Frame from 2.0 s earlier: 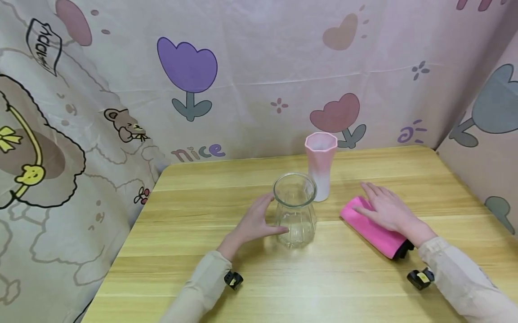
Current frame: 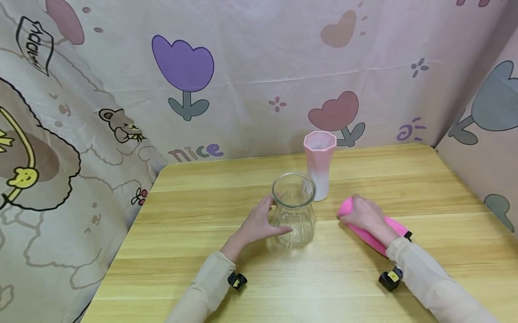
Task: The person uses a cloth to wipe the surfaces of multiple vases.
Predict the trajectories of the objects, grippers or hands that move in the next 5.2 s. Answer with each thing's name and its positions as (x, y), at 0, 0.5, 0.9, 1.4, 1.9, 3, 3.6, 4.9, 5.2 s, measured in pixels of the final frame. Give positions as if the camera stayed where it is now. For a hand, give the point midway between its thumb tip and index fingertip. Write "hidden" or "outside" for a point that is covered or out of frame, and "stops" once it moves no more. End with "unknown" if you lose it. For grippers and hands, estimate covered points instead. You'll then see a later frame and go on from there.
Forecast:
pink cloth with black edge: (372, 227) (366, 219) (346, 205) (329, 206) (327, 208) (331, 223) (345, 234) (332, 212) (333, 208)
right hand: (344, 212) (347, 196) (332, 186) (316, 193) (311, 194) (307, 210) (310, 228) (313, 196) (316, 192)

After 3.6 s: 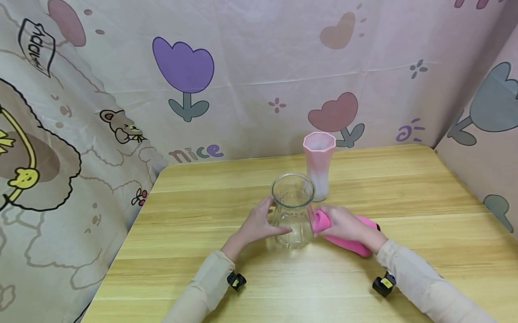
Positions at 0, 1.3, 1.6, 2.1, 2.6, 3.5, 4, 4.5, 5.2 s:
pink cloth with black edge: (345, 234) (331, 212) (333, 208) (329, 213) (336, 229) (345, 236) (348, 236) (332, 223) (332, 213)
right hand: (310, 228) (312, 197) (315, 193) (310, 199) (308, 215) (311, 227) (312, 228) (309, 208) (314, 195)

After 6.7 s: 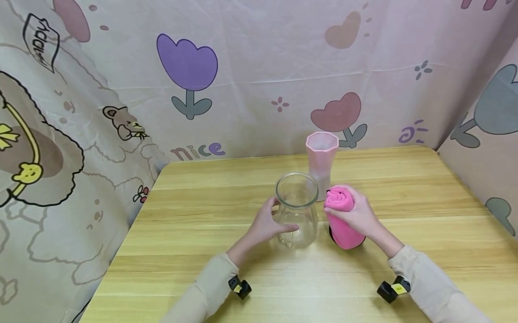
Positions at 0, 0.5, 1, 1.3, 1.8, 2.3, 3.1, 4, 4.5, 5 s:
pink cloth with black edge: (344, 218) (343, 222) (341, 225) (342, 219) (335, 208) (331, 217) (346, 236) (335, 218) (337, 206) (335, 214)
left hand: (288, 212) (285, 207) (281, 204) (280, 211) stops
right hand: (324, 199) (324, 204) (320, 207) (320, 201) (318, 192) (310, 202) (313, 226) (312, 200) (321, 188) (314, 197)

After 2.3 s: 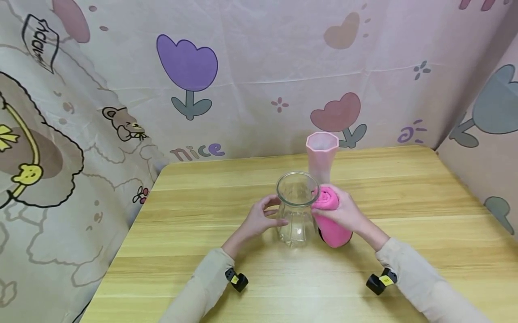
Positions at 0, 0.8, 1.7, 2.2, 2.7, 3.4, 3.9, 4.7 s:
pink cloth with black edge: (331, 217) (346, 236) (335, 217) (337, 206) (335, 214) (343, 234) (347, 239) (335, 224)
right hand: (311, 201) (313, 226) (312, 200) (321, 188) (315, 197) (312, 219) (315, 230) (312, 208)

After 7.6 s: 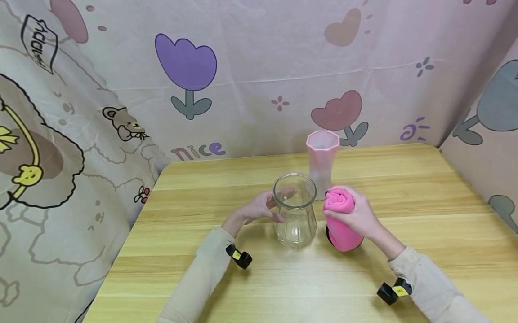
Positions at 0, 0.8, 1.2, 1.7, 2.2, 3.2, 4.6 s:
pink cloth with black edge: (342, 220) (339, 219) (334, 205) (331, 212) (338, 228) (343, 232) (331, 217)
right hand: (324, 202) (319, 201) (318, 191) (312, 197) (309, 214) (313, 217) (310, 201)

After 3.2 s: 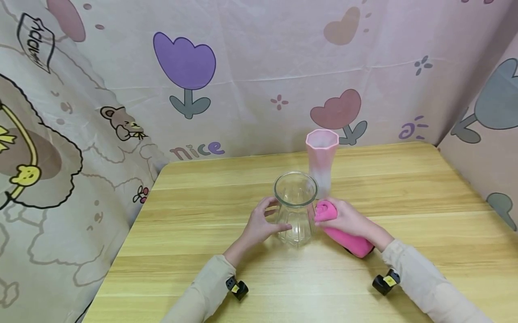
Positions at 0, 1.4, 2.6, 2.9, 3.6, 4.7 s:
pink cloth with black edge: (342, 231) (330, 216) (351, 236) (345, 231) (334, 215) (343, 212)
right hand: (313, 216) (310, 200) (314, 229) (313, 216) (315, 195) (329, 191)

